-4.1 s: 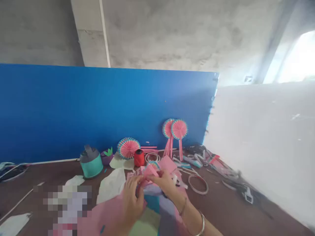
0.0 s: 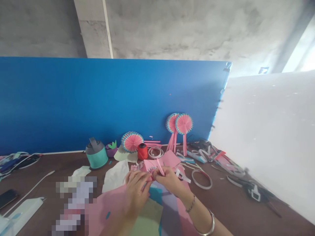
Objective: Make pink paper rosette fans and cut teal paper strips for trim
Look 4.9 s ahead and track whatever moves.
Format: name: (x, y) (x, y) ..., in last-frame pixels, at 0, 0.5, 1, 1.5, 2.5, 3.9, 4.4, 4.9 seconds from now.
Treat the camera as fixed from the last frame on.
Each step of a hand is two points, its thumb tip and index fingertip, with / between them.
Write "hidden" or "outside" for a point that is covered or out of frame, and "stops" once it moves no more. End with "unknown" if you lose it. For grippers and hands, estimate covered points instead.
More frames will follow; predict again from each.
pink pleated paper fan: (149, 175) (149, 175) (149, 174) (149, 175) (149, 175) (147, 176) (144, 184) (145, 180)
pink paper handle strip: (160, 168) (161, 168) (160, 170) (159, 169) (158, 169) (156, 170) (154, 173) (147, 189)
left hand: (149, 178)/(151, 176) (147, 178)/(150, 175) (148, 177)/(151, 175) (148, 177)/(151, 177) (148, 178)/(152, 175) (146, 174)/(147, 170) (143, 173)/(146, 170) unknown
right hand: (155, 178)/(157, 182) (155, 177)/(157, 181) (156, 178)/(158, 181) (156, 178)/(157, 180) (157, 177)/(158, 180) (151, 178)/(151, 180) (152, 176)/(149, 176) (151, 181)/(145, 178)

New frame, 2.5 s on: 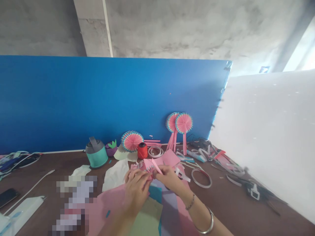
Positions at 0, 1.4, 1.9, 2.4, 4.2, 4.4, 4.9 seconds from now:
pink pleated paper fan: (149, 174) (147, 175) (144, 183) (144, 179) (146, 184) (146, 187) (146, 187)
pink paper handle strip: (157, 168) (155, 169) (154, 172) (147, 188) (154, 172) (156, 171) (157, 172)
left hand: (148, 177)/(152, 174) (145, 173)/(147, 169) (143, 171)/(146, 169) unknown
right hand: (157, 176)/(158, 178) (150, 177)/(151, 179) (151, 175)/(148, 175) (150, 179)/(144, 177) (146, 175)/(149, 180) (147, 174)/(150, 185) (147, 175)/(151, 185)

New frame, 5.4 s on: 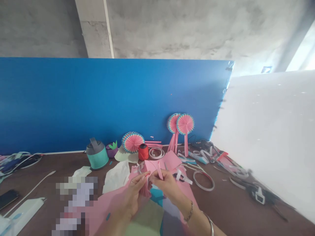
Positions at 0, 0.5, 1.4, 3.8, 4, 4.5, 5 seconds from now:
pink pleated paper fan: (146, 186) (148, 185) (148, 186) (134, 177) (136, 177) stops
pink paper handle strip: (160, 173) (162, 178) (165, 186) (155, 169) (147, 178) (152, 190) (153, 190)
left hand: (147, 177)/(149, 175) (148, 179)/(149, 175) (151, 180)/(154, 181) (131, 167)/(134, 164) (133, 168)/(136, 165) (133, 169)/(137, 166) (132, 167)/(135, 165)
right hand: (149, 177)/(153, 185) (151, 181)/(153, 186) (152, 183)/(153, 187) (153, 171)/(154, 179) (147, 176)/(151, 188) (146, 181)/(149, 185) (147, 177)/(149, 183)

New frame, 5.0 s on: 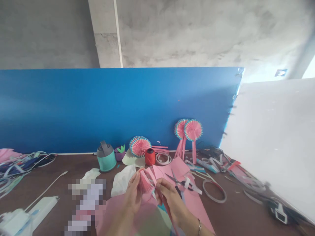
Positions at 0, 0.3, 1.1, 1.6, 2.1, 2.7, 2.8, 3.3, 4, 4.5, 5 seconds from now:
pink pleated paper fan: (146, 182) (146, 182) (147, 184) (148, 184) (149, 185) (149, 186) (150, 186) (146, 184) (146, 181) (155, 186) (153, 180)
pink paper handle strip: (162, 197) (166, 194) (164, 203) (164, 204) (164, 205) (165, 207) (165, 207) (159, 210) (163, 185) (173, 187) (179, 186)
left hand: (141, 172)/(144, 170) (142, 173)/(144, 170) (143, 173)/(145, 170) (144, 174)/(147, 171) (146, 176)/(150, 174) (149, 176)/(152, 177) (149, 176)/(152, 177) (145, 174)/(146, 173) (143, 173)/(144, 170) (154, 181)/(150, 178) (150, 177)/(146, 172)
right hand: (156, 183)/(158, 189) (162, 179)/(165, 187) (155, 188)/(157, 195) (154, 188)/(156, 194) (153, 184)/(155, 196) (152, 186)/(155, 198) (152, 185)/(156, 198) (149, 189)/(154, 200) (154, 193)/(155, 180) (157, 194)/(154, 180) (162, 186)/(158, 178)

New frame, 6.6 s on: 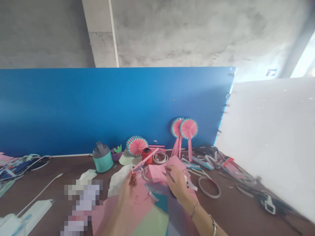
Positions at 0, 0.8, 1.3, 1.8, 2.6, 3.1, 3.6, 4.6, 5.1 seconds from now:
pink pleated paper fan: (134, 173) (139, 169) hidden hidden (143, 180) stops
pink paper handle strip: (147, 159) (107, 179) hidden hidden (117, 178) stops
small pink paper sheet: (170, 167) (170, 167) (170, 167) (167, 168) (184, 152) (167, 170) (167, 168) (153, 195) (155, 204)
large pink paper sheet: (109, 213) (109, 213) (109, 213) (109, 213) (109, 213) (109, 213) (109, 213) (123, 211) (116, 205)
light green paper sheet: (152, 222) (152, 222) (152, 222) (152, 222) (152, 222) (152, 222) (152, 222) (150, 224) outside
left hand: (134, 171)/(133, 172) (144, 176)/(142, 174) unknown
right hand: (169, 173)/(164, 170) (165, 184)/(158, 182) (169, 186)/(163, 181) (172, 181)/(163, 176) (189, 163)/(195, 152) (176, 170)/(172, 157) (185, 189)/(172, 165) outside/(149, 221) (169, 215)/(169, 219)

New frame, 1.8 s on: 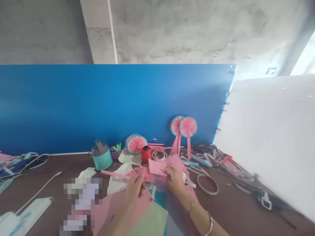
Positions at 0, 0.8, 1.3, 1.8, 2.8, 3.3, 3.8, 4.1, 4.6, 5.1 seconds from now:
small pink paper sheet: (166, 165) (183, 150) (165, 167) (164, 164) (150, 191) (153, 200) (149, 200) (150, 202) stops
large pink paper sheet: (108, 210) (108, 210) (108, 210) (108, 210) (122, 208) (115, 203) stops
light green paper sheet: (152, 219) (152, 219) (152, 219) (152, 219) (148, 220) (154, 234) stops
right hand: (171, 178)/(162, 173) (188, 161)/(194, 150) (175, 168)/(171, 155) (183, 186)/(171, 163) outside/(148, 218) (168, 211)/(167, 216) (167, 210)/(172, 219) (164, 217)/(166, 222) (164, 214)/(166, 220) (164, 206)/(170, 215)

